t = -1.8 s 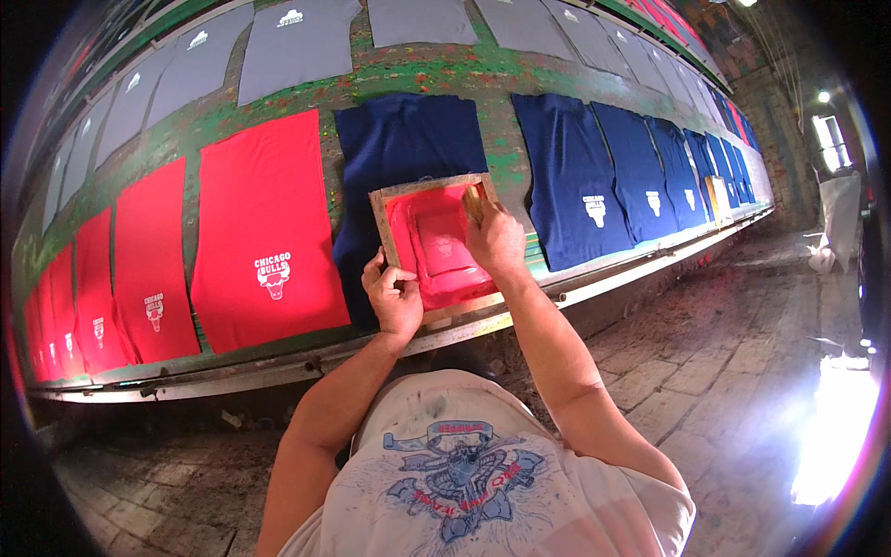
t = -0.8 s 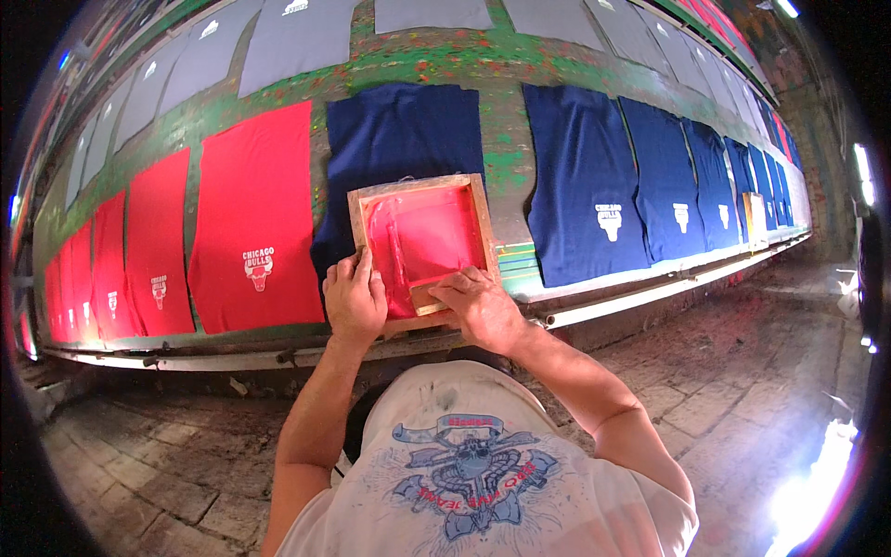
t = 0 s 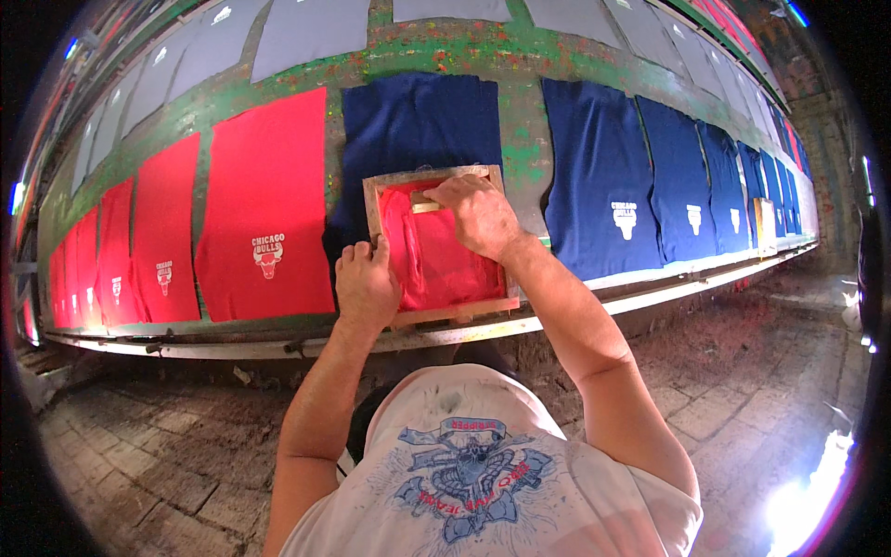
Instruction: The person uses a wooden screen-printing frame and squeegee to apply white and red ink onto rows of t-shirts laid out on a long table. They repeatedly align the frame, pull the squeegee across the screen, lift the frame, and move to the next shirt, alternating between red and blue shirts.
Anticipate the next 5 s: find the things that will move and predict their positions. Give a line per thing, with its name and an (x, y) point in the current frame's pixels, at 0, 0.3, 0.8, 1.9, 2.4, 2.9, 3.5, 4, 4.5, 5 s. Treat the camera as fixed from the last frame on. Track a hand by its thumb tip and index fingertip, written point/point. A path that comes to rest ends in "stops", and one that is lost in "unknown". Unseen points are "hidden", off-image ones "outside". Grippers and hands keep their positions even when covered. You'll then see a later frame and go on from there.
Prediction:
wooden screen frame with red ink: (440, 246) (438, 244) (432, 244) (439, 244) (433, 234) (548, 208) (611, 223) (609, 226) (609, 224) (595, 223)
wooden squeegee: (434, 201) (437, 278) (431, 302) (618, 277) stops
left hand: (384, 270)/(380, 236) (383, 269)/(379, 238) (378, 262)/(372, 236) (392, 280)/(394, 274) (379, 269)/(375, 264) (490, 237)/(488, 232) (575, 247)/(580, 244) (569, 249)/(572, 247) (567, 249)/(570, 247) (559, 245)/(563, 244)
right hand: (456, 213)/(430, 189) (453, 295)/(436, 269) (458, 304)/(442, 273) (399, 149)/(427, 161) (499, 154)/(499, 133) (610, 264)/(608, 234) (649, 267)/(646, 246) (649, 268)/(649, 245) (648, 265)/(648, 244) (642, 298)/(644, 275)

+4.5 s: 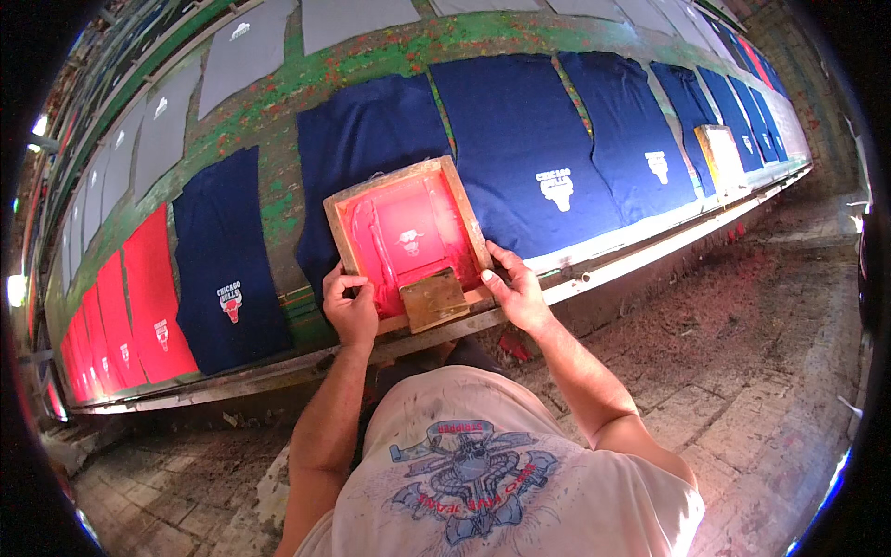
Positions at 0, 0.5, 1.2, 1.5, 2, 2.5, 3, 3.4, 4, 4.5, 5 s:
wooden screen frame with red ink: (409, 241) (407, 241) (414, 240) (414, 238) (414, 240) (411, 243) (413, 240) (412, 244) (414, 248) (409, 246) (468, 203)
wooden squeegee: (433, 299) (427, 299) (439, 287) (433, 276) (395, 203) (414, 273) (413, 270) (425, 308) (465, 301) stops
left hand: (366, 283)/(361, 282) (364, 279)/(359, 279) (368, 272)/(357, 245) (370, 274)/(361, 245) (370, 283)/(361, 253) (362, 278)/(357, 258) (370, 282)/(359, 257) (369, 280)/(354, 258) (374, 288)/(368, 267) (367, 283)/(364, 278) (417, 250)/(411, 242)
right hand: (482, 275)/(486, 245) (458, 325)/(446, 298) (468, 304)/(431, 287) (458, 295)/(425, 276) (418, 211)/(387, 199) (436, 278)/(407, 275) (430, 286)/(400, 270) (439, 336)/(418, 310) (356, 182)/(382, 176) (389, 128)/(391, 111) (550, 244)/(550, 212)

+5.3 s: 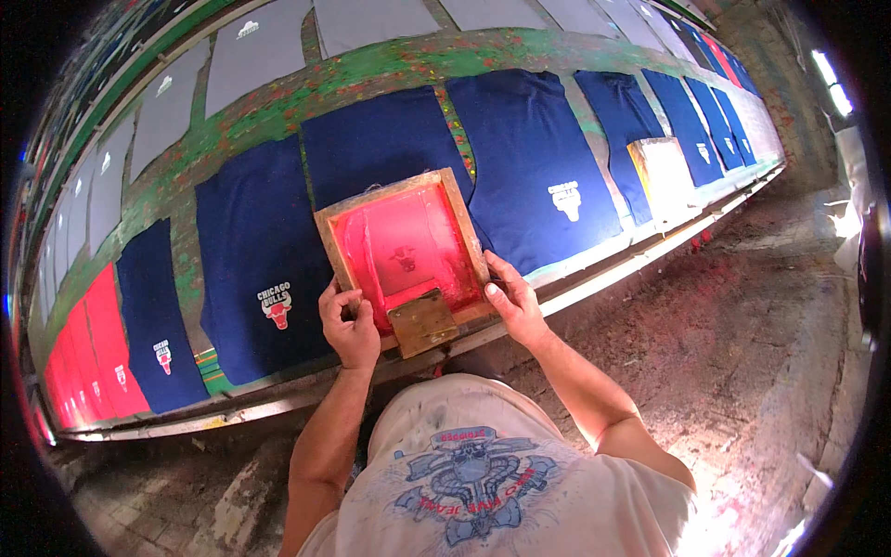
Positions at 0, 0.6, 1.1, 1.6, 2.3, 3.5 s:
wooden screen frame with red ink: (405, 258) (419, 260) (419, 260) (416, 257) (426, 252) (416, 260)
wooden squeegee: (422, 323) (422, 323) (422, 323) (423, 315) (447, 295) (392, 232)
left hand: (362, 301)/(357, 294) (372, 303)/(352, 281) (374, 302)/(348, 275) (376, 297)/(351, 271) (385, 289)/(362, 263) (374, 301)/(349, 275)
right hand: (485, 287)/(487, 254) (496, 286)/(493, 253) (496, 286)/(492, 254) (461, 331)/(437, 314) (479, 320)/(450, 304) (428, 235)/(400, 223)

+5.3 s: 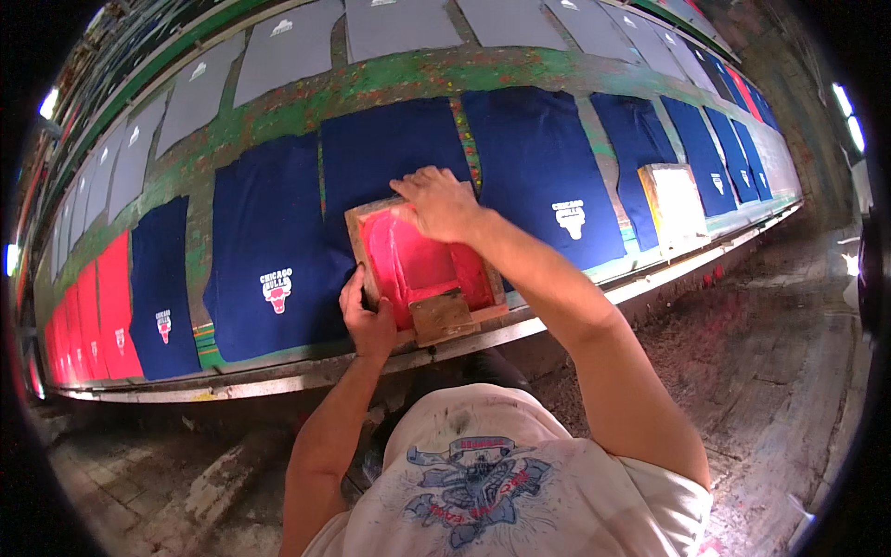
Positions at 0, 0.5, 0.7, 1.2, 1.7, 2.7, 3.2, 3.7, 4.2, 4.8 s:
wooden screen frame with red ink: (425, 267) (429, 262) (429, 260) (455, 227) (546, 225) (537, 232) (536, 230) (544, 230) (548, 229) (550, 225)
wooden squeegee: (441, 316) (441, 316) (441, 316) (441, 316) (441, 316) (544, 288) (532, 277) (557, 281) (535, 193) (567, 264)
left hand: (379, 299)/(364, 266) (385, 301)/(388, 289) (386, 299)/(387, 288) (409, 271)/(406, 254) (513, 262)/(517, 245) (514, 264)/(517, 253) (513, 265)/(516, 255) (516, 263)/(521, 257) stops
right hand: (398, 218)/(400, 188) (373, 173)/(398, 179) (380, 159)/(400, 162) (540, 243)/(538, 219) (609, 241)/(609, 211) (611, 272)/(607, 249) (590, 279)/(573, 262) (598, 291)/(583, 269) (576, 202)/(553, 187) (599, 260)/(578, 255)

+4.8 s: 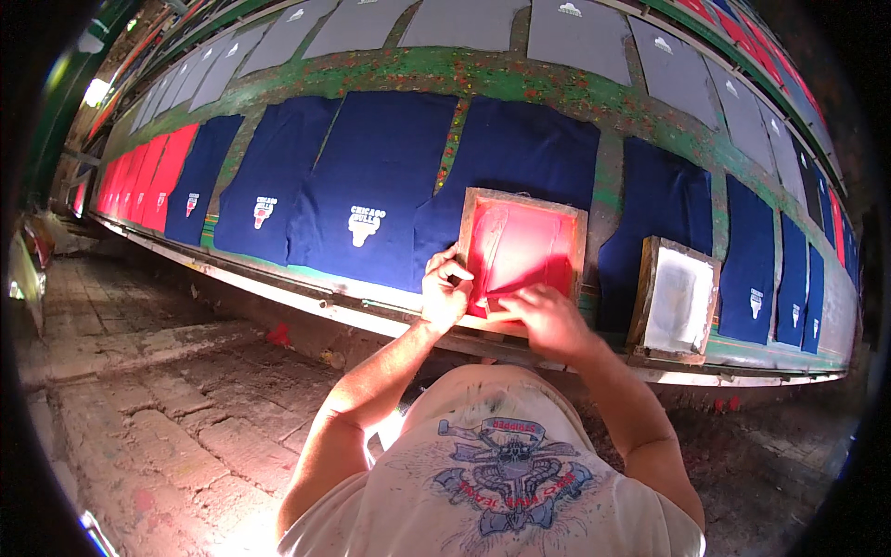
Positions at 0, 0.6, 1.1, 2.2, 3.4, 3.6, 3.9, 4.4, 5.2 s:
wooden squeegee: (507, 306) (504, 285) (495, 312) (512, 320) stops
left hand: (463, 283)/(468, 278) (462, 281)/(466, 279) (463, 272)/(467, 271) (604, 283)/(599, 266) (712, 354)/(718, 349) (717, 347)/(723, 341) (714, 339)/(722, 330) (707, 321)/(713, 311) (708, 295)/(693, 285)
right hand: (527, 316)/(504, 299) (519, 301)/(504, 276) (497, 347)/(493, 318) (647, 384)/(650, 371) (756, 336)/(758, 342) (751, 332)/(752, 337) (749, 331)/(751, 332) (783, 293)/(782, 300) (754, 319)/(763, 297)

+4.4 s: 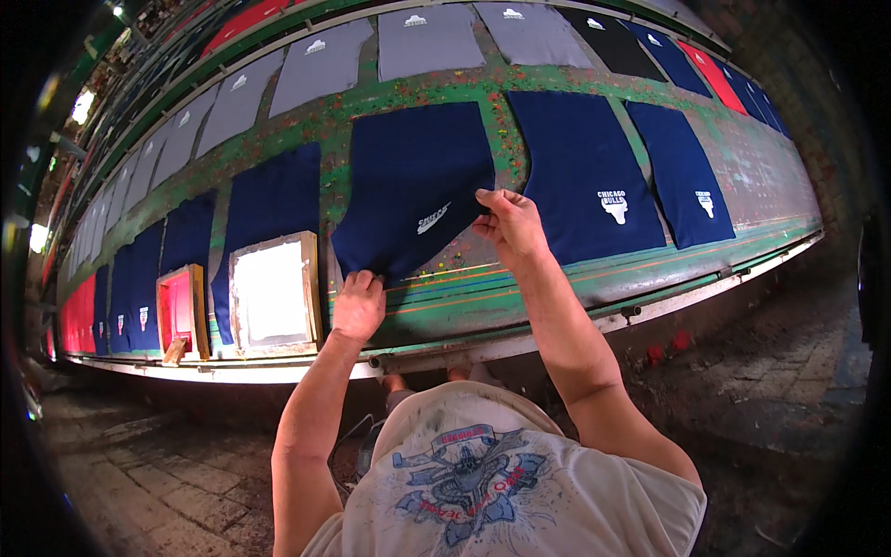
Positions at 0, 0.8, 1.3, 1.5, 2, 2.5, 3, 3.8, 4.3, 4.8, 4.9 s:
navy fabric piece with Bulls logo: (415, 181) (419, 203) (422, 194) (422, 198) (418, 97) (439, 199) (443, 214) (441, 219) (434, 208) stops
left hand: (384, 294)/(381, 280) (365, 266)/(354, 263) (355, 243)/(353, 243) (361, 250)/(359, 249) (310, 103)/(309, 106) (368, 252)/(359, 245) (378, 279)/(368, 272) (381, 303)/(352, 267) (268, 307)/(258, 296) (255, 315)/(243, 300) (258, 317)/(246, 302)
right hand: (480, 194)/(492, 204) (496, 253)/(494, 216) (499, 233)/(493, 223) (496, 239)/(490, 224) (523, 80)/(514, 54) (527, 246)/(521, 222) (527, 274)/(524, 249) (529, 279)/(526, 257) (514, 251)/(511, 231) (281, 238)/(283, 225) (265, 234)/(279, 228)

